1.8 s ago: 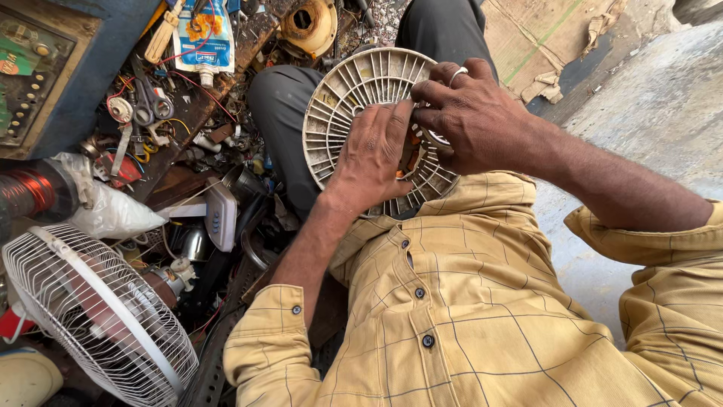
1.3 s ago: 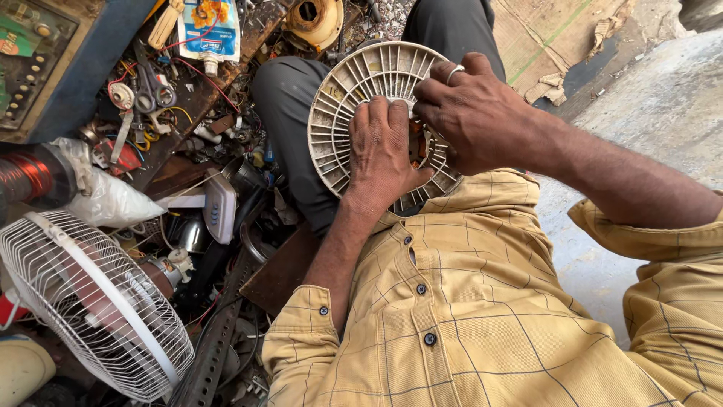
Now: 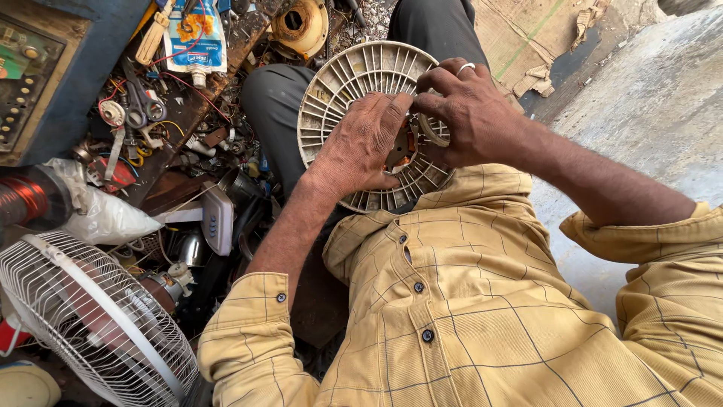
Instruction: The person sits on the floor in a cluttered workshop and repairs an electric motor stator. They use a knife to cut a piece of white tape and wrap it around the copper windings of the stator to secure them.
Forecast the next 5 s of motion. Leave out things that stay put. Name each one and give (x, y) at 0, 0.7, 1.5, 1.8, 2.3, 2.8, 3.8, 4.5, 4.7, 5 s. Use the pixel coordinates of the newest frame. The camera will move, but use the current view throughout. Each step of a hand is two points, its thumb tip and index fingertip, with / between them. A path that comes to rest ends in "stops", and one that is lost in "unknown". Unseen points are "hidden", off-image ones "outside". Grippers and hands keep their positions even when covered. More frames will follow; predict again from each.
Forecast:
roll of white tape: (435, 125) (435, 128) (433, 122) (434, 123) (443, 99) (476, 94) (477, 98) (460, 108) stops
left hand: (401, 182)/(408, 95) (420, 170)/(393, 103) (400, 114)/(394, 118) (400, 116)/(394, 126) (405, 133)/(397, 140) (373, 187)/(332, 136) (391, 192)/(380, 148) (421, 183)/(419, 158) (433, 180)/(423, 147) (423, 185)/(405, 141)
right hand: (426, 146)/(409, 103) (434, 153)/(416, 103) (412, 118)/(415, 103) (417, 119)/(420, 107) (420, 84)/(428, 84) (419, 135)/(408, 97) (427, 162)/(406, 103) (426, 139)/(420, 114) (433, 132)/(427, 126) (432, 131)/(447, 88)

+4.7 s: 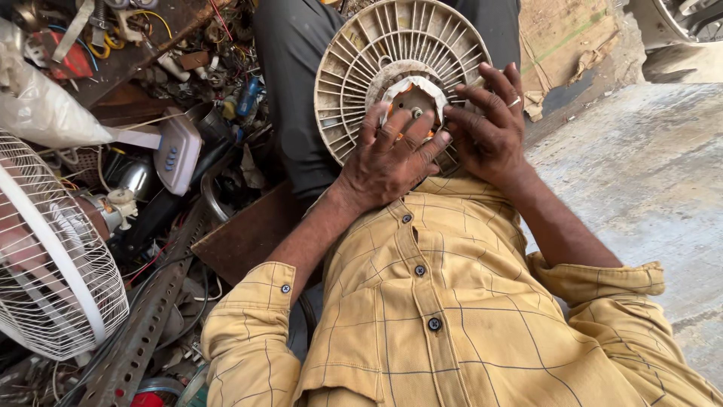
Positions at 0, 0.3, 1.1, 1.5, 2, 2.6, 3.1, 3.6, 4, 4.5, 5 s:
motor stator with copper windings: (413, 110) (415, 108) (420, 110) (409, 117) (411, 118) (409, 118) (410, 117) (409, 122) stops
roll of white tape: (486, 104) (490, 105) (469, 105) (465, 92) (463, 98) (476, 95) (469, 88) (467, 92) (462, 99) (453, 109) (455, 108)
left hand: (438, 169)/(438, 132) (432, 170)/(427, 120) (442, 89)/(440, 57) (426, 77)/(437, 53) (410, 83)/(441, 58) (417, 97)/(435, 59) (428, 86)/(445, 60) (420, 93)/(434, 76) (423, 89)/(421, 80) (412, 86)/(407, 86) (408, 80)/(403, 91)
right hand: (450, 121)/(446, 112) (452, 119)/(486, 77) (446, 134)/(460, 62) (470, 137)/(435, 91) (462, 140)/(433, 96) (462, 120)/(454, 73) (455, 118)/(454, 50) (451, 122)/(454, 44) (451, 128)/(447, 57) (447, 140)/(429, 91) (444, 139)/(430, 91)

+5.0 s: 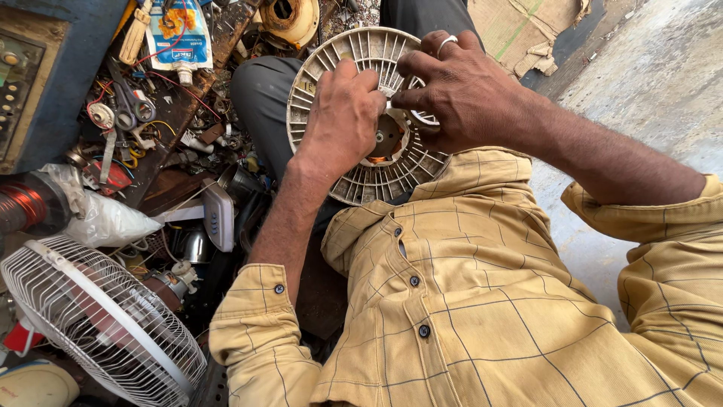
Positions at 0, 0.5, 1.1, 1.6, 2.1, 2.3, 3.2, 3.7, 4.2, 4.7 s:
left hand: (371, 98)/(372, 109) (396, 176)/(367, 95) (428, 168)/(368, 90) (410, 167)/(374, 72) (413, 152)/(374, 90) (414, 152)/(374, 89) (396, 166)/(390, 78) (412, 156)/(371, 89) (417, 146)/(370, 93) (401, 169)/(385, 67)
right hand: (425, 139)/(395, 101) (423, 141)/(392, 101) (427, 124)/(384, 104) (428, 126)/(395, 98) (406, 132)/(390, 97) (413, 135)/(396, 101) (435, 127)/(397, 92) (412, 130)/(381, 92) (420, 133)/(392, 97) (421, 128)/(385, 83)

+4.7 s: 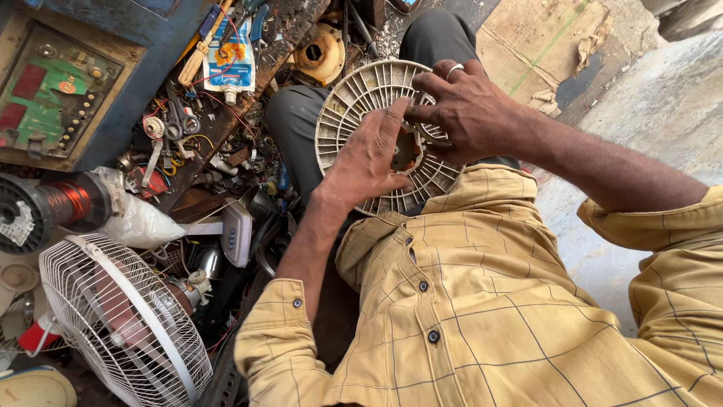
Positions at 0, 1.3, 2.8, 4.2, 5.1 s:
roll of white tape: (434, 128) (441, 132) (437, 145) (438, 147) (432, 142)
left hand: (415, 189)/(404, 96) (424, 178)/(396, 119) (427, 172)/(394, 121) (430, 175)/(401, 123) (422, 182)/(403, 105)
right hand: (434, 153)/(403, 112) (445, 156)/(413, 125) (437, 168)/(413, 132) (454, 173)/(418, 125) (429, 167)/(404, 118)

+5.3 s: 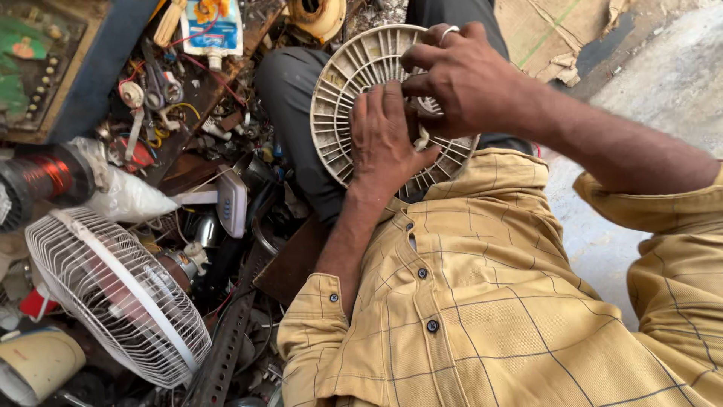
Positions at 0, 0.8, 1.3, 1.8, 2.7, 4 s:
roll of white tape: (430, 103) (449, 124) (443, 119) (443, 112) (447, 106) (488, 89)
left hand: (435, 148)/(398, 84) (410, 179)/(429, 85) (431, 157)/(409, 93) (437, 140)/(407, 91) (412, 101)/(405, 108) (419, 176)/(374, 95)
right hand: (422, 128)/(405, 90) (447, 149)/(426, 94) (444, 146)/(427, 86) (427, 123)/(430, 95) (424, 101)/(429, 94) (425, 148)/(421, 80)

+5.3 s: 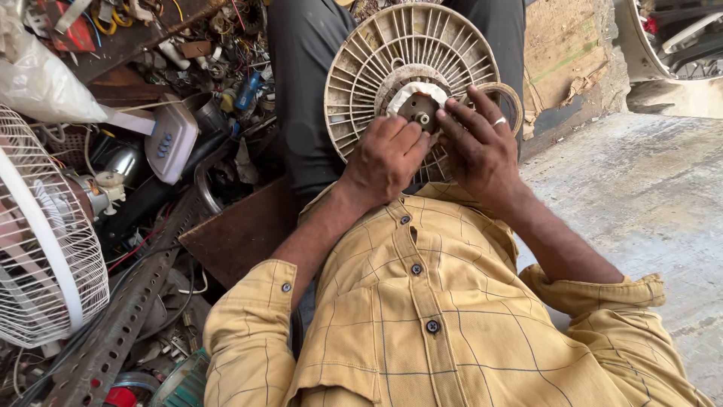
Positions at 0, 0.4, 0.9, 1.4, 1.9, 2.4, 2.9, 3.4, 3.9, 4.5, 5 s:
roll of white tape: (495, 111) (494, 112) (501, 107) (473, 130) (490, 105) (475, 137) (468, 137) (488, 127) (490, 128) (486, 134) (499, 127)
left hand: (424, 150)/(423, 140) (426, 158)/(421, 80) (435, 158)/(449, 64) (429, 168)/(400, 48) (429, 140)/(406, 53) (388, 103)/(385, 85) (397, 117)/(395, 101) (391, 157)/(382, 125) (380, 142)/(382, 131) (378, 105)/(380, 96) (403, 119)/(397, 108)
right hand: (445, 137)/(441, 110) (454, 127)/(448, 100) (453, 110)/(444, 84) (471, 115)/(467, 75) (408, 107)/(424, 97) (452, 97)/(455, 88) (433, 112)/(441, 99) (436, 156)/(433, 141) (427, 162)/(424, 139) (508, 114)/(513, 109) (419, 124)/(430, 105)

